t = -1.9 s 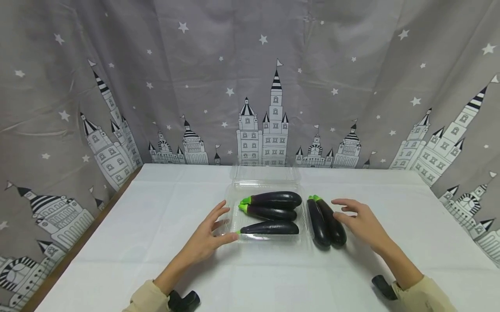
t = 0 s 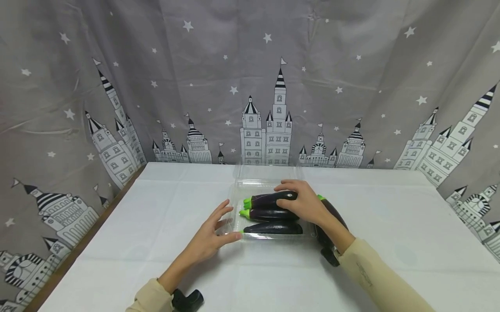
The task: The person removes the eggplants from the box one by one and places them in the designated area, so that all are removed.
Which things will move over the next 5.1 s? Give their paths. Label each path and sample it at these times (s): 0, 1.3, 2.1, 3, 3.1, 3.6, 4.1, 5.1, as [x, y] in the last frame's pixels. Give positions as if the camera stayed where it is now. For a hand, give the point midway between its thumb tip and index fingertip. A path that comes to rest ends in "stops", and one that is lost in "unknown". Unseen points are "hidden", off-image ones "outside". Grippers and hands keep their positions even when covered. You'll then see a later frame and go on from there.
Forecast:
dark purple eggplant with green stem: [274, 198] [272, 197] [269, 192] [274, 189] [274, 188] [281, 190] [287, 193] [304, 196]
right hand: [266, 196] [263, 201] [263, 198] [264, 196] [265, 196] [267, 194] [271, 194] [292, 197]

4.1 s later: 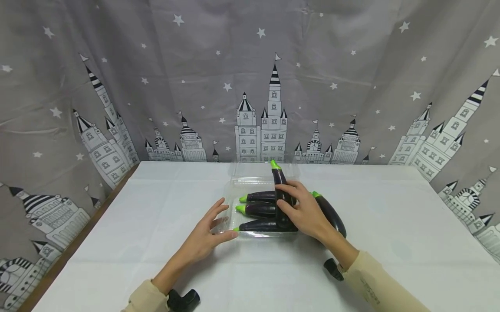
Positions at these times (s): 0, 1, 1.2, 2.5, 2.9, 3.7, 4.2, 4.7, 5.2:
dark purple eggplant with green stem: [282, 191] [300, 194] [308, 193] [341, 205] [348, 213] [348, 218] stops
right hand: [266, 193] [287, 195] [296, 194] [328, 203] [333, 209] [333, 215] stops

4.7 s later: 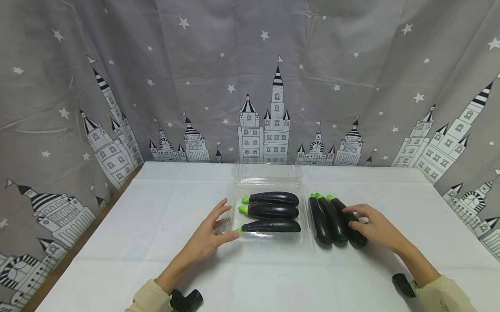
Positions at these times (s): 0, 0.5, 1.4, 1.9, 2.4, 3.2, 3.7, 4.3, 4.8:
right hand: [335, 217] [335, 218] [335, 213] [330, 210] [313, 212] [275, 217] [257, 215] [256, 226] [258, 230]

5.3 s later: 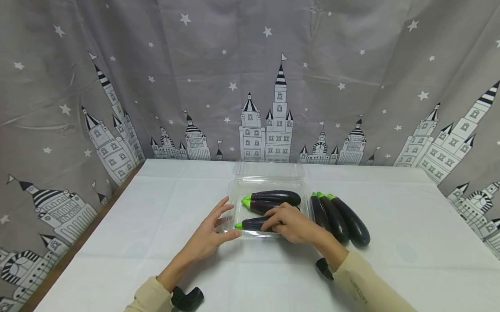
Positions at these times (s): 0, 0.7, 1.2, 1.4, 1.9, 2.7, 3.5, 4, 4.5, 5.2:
dark purple eggplant with green stem: [269, 224] [265, 213] [268, 205] [271, 203] [274, 200] [281, 196] [284, 195] [290, 202] [302, 208] [328, 215]
right hand: [258, 228] [257, 220] [259, 212] [261, 209] [262, 203] [268, 198] [271, 197] [276, 205] [289, 211] [315, 215]

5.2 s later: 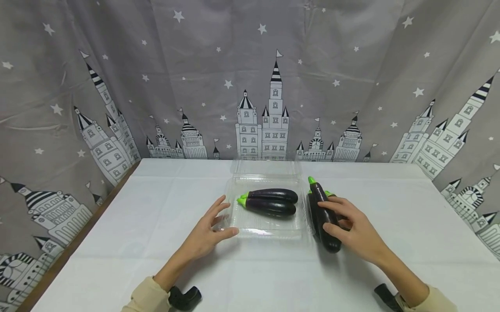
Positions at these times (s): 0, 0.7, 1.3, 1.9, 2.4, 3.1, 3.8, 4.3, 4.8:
dark purple eggplant with green stem: [324, 213] [349, 214] [364, 209] [366, 211] [365, 214] stops
right hand: [311, 213] [334, 212] [348, 205] [350, 207] stops

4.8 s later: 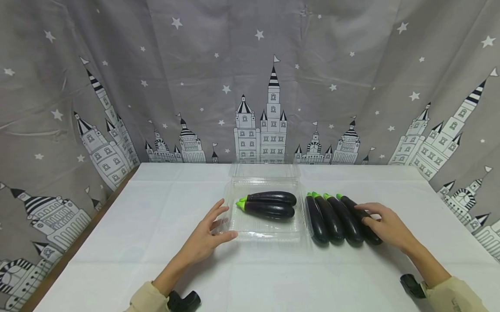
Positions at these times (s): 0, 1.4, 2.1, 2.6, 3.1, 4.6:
right hand: [349, 212] [308, 211] [273, 216] [256, 208] [253, 208] [254, 222]

